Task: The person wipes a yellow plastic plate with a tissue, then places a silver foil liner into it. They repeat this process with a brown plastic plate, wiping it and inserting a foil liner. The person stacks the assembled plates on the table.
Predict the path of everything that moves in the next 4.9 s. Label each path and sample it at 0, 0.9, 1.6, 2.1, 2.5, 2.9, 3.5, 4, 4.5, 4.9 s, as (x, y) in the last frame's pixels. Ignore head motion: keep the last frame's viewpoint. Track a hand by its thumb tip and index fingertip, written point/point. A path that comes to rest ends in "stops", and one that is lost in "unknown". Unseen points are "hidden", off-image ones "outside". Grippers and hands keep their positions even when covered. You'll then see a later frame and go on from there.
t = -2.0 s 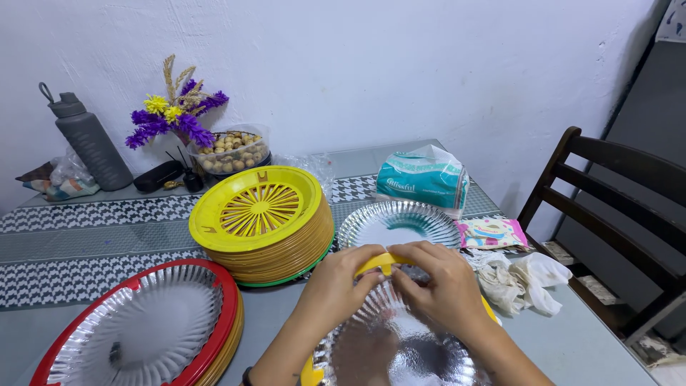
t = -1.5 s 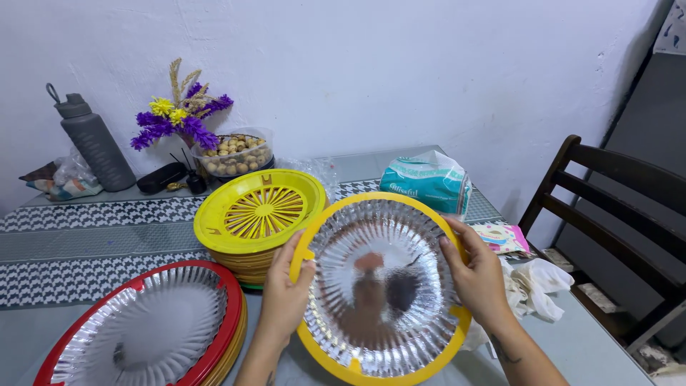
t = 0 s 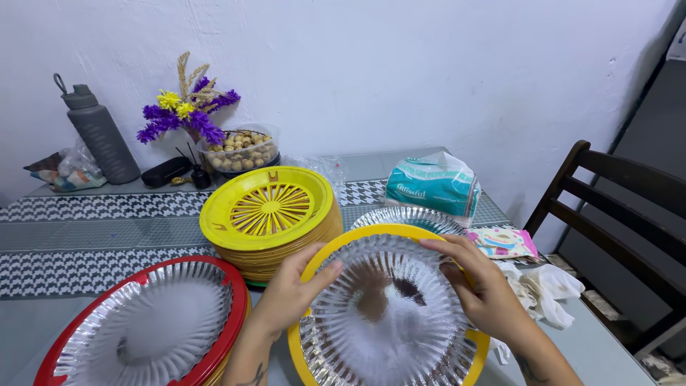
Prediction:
yellow plate with silver foil liner: (388, 316) (395, 296) (417, 322) (422, 329) (429, 333) (434, 332) (431, 339) (431, 335) (417, 338) (398, 291)
left hand: (338, 270)/(343, 257) (408, 221)/(399, 224) (408, 253)/(396, 235) (407, 268)/(398, 238) (422, 267)/(412, 241) (414, 263)/(414, 244) (411, 273)/(416, 243) (409, 267)/(414, 241) (408, 258)/(421, 236) (336, 253)/(337, 244)
right hand: (445, 274)/(425, 247) (457, 262)/(423, 246) (425, 260)/(430, 249) (419, 269)/(424, 253) (428, 259)/(444, 247) (437, 257)/(446, 246) (434, 264)/(434, 249) (422, 264)/(434, 246) (429, 262)/(435, 240) (459, 236)/(464, 227)

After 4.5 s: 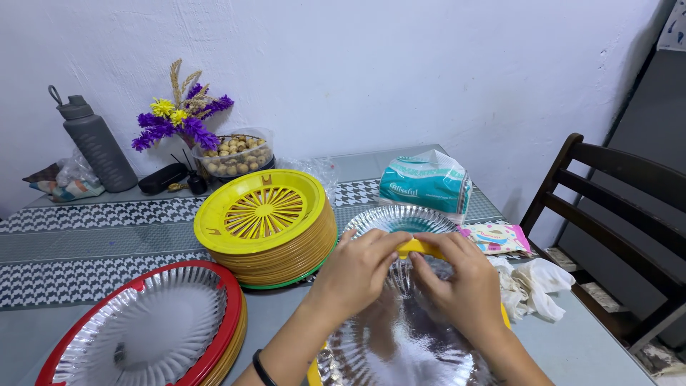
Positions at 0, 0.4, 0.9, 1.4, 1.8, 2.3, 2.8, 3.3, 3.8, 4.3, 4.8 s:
yellow plate with silver foil liner: (407, 335) (388, 290) (381, 301) (381, 274) (389, 288) (375, 277) (201, 280) (112, 358) (114, 357) (105, 353) (105, 353)
lime-yellow slotted plastic plate: (263, 211) (263, 211) (263, 211) (263, 211) (263, 211) (263, 211) (263, 211) (263, 211) (263, 211) (263, 211) (244, 218)
left hand: (394, 256)/(406, 235) (326, 254)/(327, 246) (318, 264)/(314, 250) (318, 263)/(321, 262) (322, 269)/(326, 260) (313, 266)/(319, 261) (132, 287)/(113, 261) (35, 373)/(14, 365) (70, 371)/(54, 371) (75, 347)/(24, 343) (230, 233)/(212, 241)
right hand: (415, 260)/(420, 238) (444, 233)/(449, 225) (428, 254)/(430, 243) (436, 240)/(445, 230) (464, 231)/(457, 228) (475, 226)/(460, 224) (475, 223)/(460, 224) (454, 232)/(444, 233) (240, 313)/(248, 294) (248, 331)/(254, 310) (487, 240)/(477, 236)

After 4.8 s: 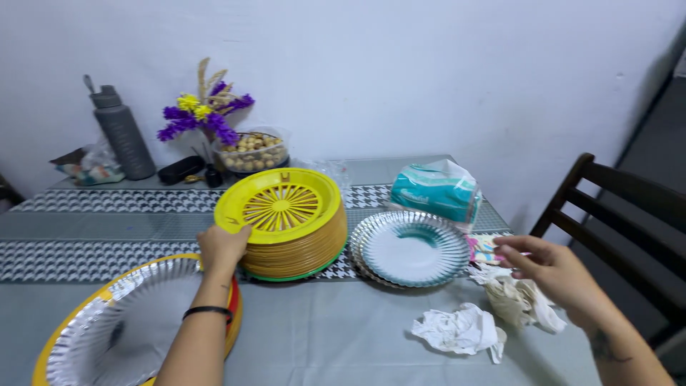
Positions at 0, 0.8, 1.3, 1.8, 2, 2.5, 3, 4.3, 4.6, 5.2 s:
lime-yellow slotted plastic plate: (280, 206) (378, 215) (393, 268) (371, 267) (356, 241) (311, 248) (367, 237) (168, 227) (175, 237) (169, 237)
brown slotted plastic plate: hidden (262, 202) (262, 202) (262, 202) (262, 202) (262, 202) (262, 202) (262, 202) (262, 202) (289, 198)
white wiping tissue: (544, 311) (551, 262) (447, 190) (383, 195) (442, 188) (483, 250) (488, 250) (483, 258) (483, 256) (475, 260)
left hand: (252, 224)/(234, 231) (309, 230)/(305, 215) (330, 251)/(333, 233) (322, 251)/(324, 231) (297, 246)/(297, 229) (326, 269)/(365, 261) (314, 249)/(326, 240) (167, 241)/(169, 238) (168, 244)/(167, 244) (247, 217)/(230, 219)
right hand: (504, 249)/(494, 244) (556, 259)/(566, 253) (465, 193)/(476, 169) (408, 194)/(407, 180) (474, 188)/(474, 172) (499, 245)/(496, 234) (511, 246)/(508, 236) (504, 248)/(505, 243) (501, 249)/(498, 243) (490, 252)/(488, 246)

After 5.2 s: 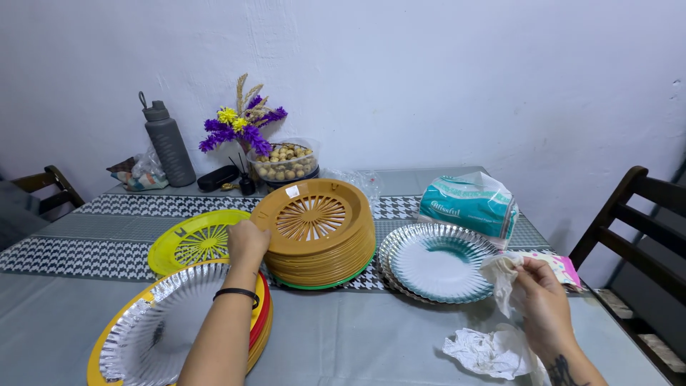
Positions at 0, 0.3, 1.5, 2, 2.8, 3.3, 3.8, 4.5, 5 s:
brown slotted plastic plate: (310, 217) (317, 216) (390, 282) (375, 290) (374, 264) (366, 285) (343, 279) (401, 266) (397, 272)
white wiping tissue: (502, 279) (497, 276) (345, 244) (391, 199) (450, 252) (378, 226) (381, 236) (432, 193) (408, 185)
left hand: (270, 230)/(254, 232) (255, 213)/(249, 213) (355, 285)/(357, 262) (349, 292)/(354, 264) (327, 283)/(324, 250) (348, 294)/(355, 269) (343, 295)/(346, 264) (354, 285)/(351, 259) (355, 273)/(357, 255)
right hand: (519, 270)/(516, 263) (514, 268)/(510, 260) (343, 281)/(327, 261) (384, 235)/(363, 218) (462, 227)/(460, 218) (371, 211)/(368, 201) (391, 190)/(387, 195) (428, 180)/(429, 170) (387, 214)/(390, 179)

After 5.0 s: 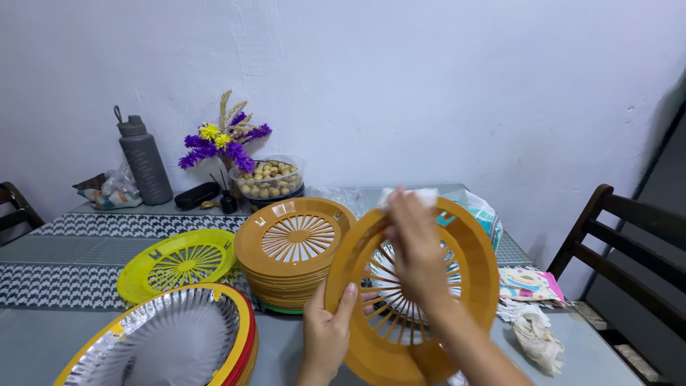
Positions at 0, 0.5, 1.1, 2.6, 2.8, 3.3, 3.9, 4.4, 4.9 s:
brown slotted plastic plate: (414, 289) (400, 289) (403, 282) (361, 257) (374, 263) (430, 332) (423, 316) (415, 332) (430, 350)
white wiping tissue: (409, 199) (408, 225) (441, 220) (285, 237) (310, 239) (406, 259) (450, 247) (453, 264) (379, 280)
crumpled white tissue: (463, 368) (463, 368) (463, 368) (487, 358) (506, 317) (515, 319) (551, 327) stops
left hand: (353, 288)/(355, 269) (357, 294)/(362, 280) (344, 286)/(352, 280) (297, 272)/(278, 251) (312, 273)/(294, 252) (380, 286)/(377, 258) (388, 264)/(387, 253) (355, 288)/(357, 273) (367, 297)/(364, 277)
right hand: (388, 228)/(392, 193) (418, 196)/(410, 196) (438, 200)/(432, 199) outside/(482, 382) (499, 340)/(496, 332) (470, 225)/(462, 209) (439, 234)/(437, 230) (442, 250)/(441, 248) (368, 272)/(381, 267)

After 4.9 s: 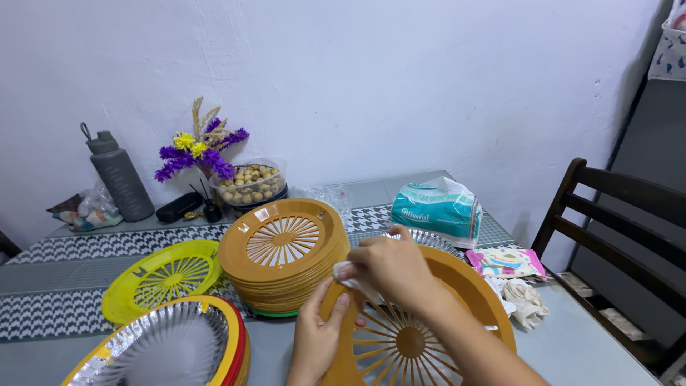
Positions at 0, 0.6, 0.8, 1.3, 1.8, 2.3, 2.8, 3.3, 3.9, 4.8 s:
brown slotted plastic plate: (411, 342) (397, 329) (396, 359) (426, 359) (395, 331) (410, 346) (399, 319) (433, 366) stops
white wiping tissue: (355, 279) (426, 256) (403, 276) (343, 309) (430, 266) (373, 273) (457, 270) (389, 296) (393, 296) (403, 292)
left hand: (346, 297)/(343, 277) (317, 302)/(329, 281) (338, 310)/(342, 286) (359, 317)/(362, 307) (337, 301)/(341, 283) (347, 307)/(349, 286) (337, 302)/(338, 278) (373, 316)/(377, 301) stops
right hand: (343, 272)/(356, 265) (443, 253)/(436, 257) (419, 271)/(415, 263) (345, 304)/(333, 285) (431, 253)/(434, 253) (371, 264)/(370, 255) (454, 254)/(446, 253) (379, 281)/(390, 272) (385, 277)/(398, 274) (395, 285)/(405, 273)

